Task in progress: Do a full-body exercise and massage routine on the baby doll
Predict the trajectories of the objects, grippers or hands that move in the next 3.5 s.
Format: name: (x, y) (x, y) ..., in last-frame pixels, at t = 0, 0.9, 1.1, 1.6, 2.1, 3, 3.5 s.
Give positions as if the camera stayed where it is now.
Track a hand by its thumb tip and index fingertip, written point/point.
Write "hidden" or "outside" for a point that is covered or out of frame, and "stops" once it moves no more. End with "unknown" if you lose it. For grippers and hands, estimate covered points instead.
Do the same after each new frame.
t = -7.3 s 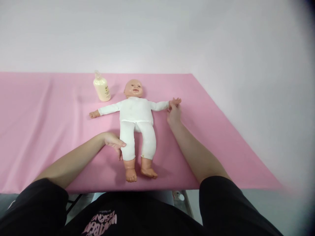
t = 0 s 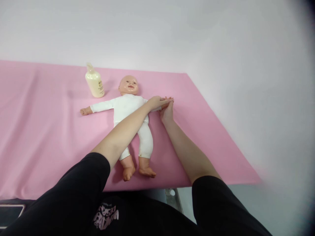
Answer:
left hand: (171, 100)/(165, 107) (166, 95)/(163, 105) (167, 94)/(165, 103) (170, 98)/(164, 107) (167, 95)/(165, 105) (173, 97)/(166, 108) (169, 99)/(165, 105)
right hand: (173, 98)/(163, 95) (167, 98)/(166, 94) (162, 99)/(166, 94) (170, 97)/(162, 95) unknown

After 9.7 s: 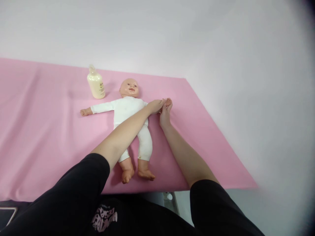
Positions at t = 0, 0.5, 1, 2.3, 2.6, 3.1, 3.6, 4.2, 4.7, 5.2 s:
left hand: (168, 99)/(167, 106) (167, 99)/(164, 108) (165, 102)/(163, 106) (165, 103)/(164, 104) (170, 104)/(165, 110) (165, 111)/(168, 107) (163, 108)/(170, 104) (116, 107)/(118, 105) (88, 102)/(93, 102) (107, 104)/(104, 102)
right hand: (165, 103)/(168, 97) (166, 102)/(165, 102) (167, 102)/(165, 104) (165, 103)/(165, 103) (172, 102)/(165, 102) (169, 102)/(171, 104) (172, 103)/(173, 101) (164, 107)/(167, 102) (159, 107)/(160, 100) (115, 112)/(113, 97)

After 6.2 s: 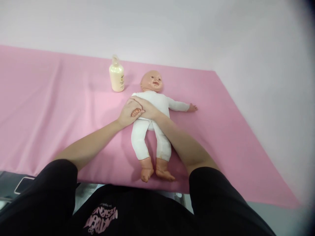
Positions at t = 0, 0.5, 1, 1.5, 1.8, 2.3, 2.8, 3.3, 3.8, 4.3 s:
left hand: (144, 111)/(140, 112) (142, 113)/(142, 113) (142, 113)/(146, 115) (141, 108)/(139, 105) (141, 106)/(136, 106) (141, 105)/(136, 107) (136, 104)/(137, 108) (137, 105)/(139, 111) (143, 110)/(138, 105) (140, 106)/(136, 101)
right hand: (132, 113)/(128, 104) (132, 114)/(126, 101) (134, 112)/(127, 106) (135, 110)/(127, 100) (136, 111)/(127, 98) (134, 112)/(126, 101) (132, 112)/(126, 100) (132, 111)/(126, 101) (133, 111)/(127, 97) (137, 110)/(127, 94)

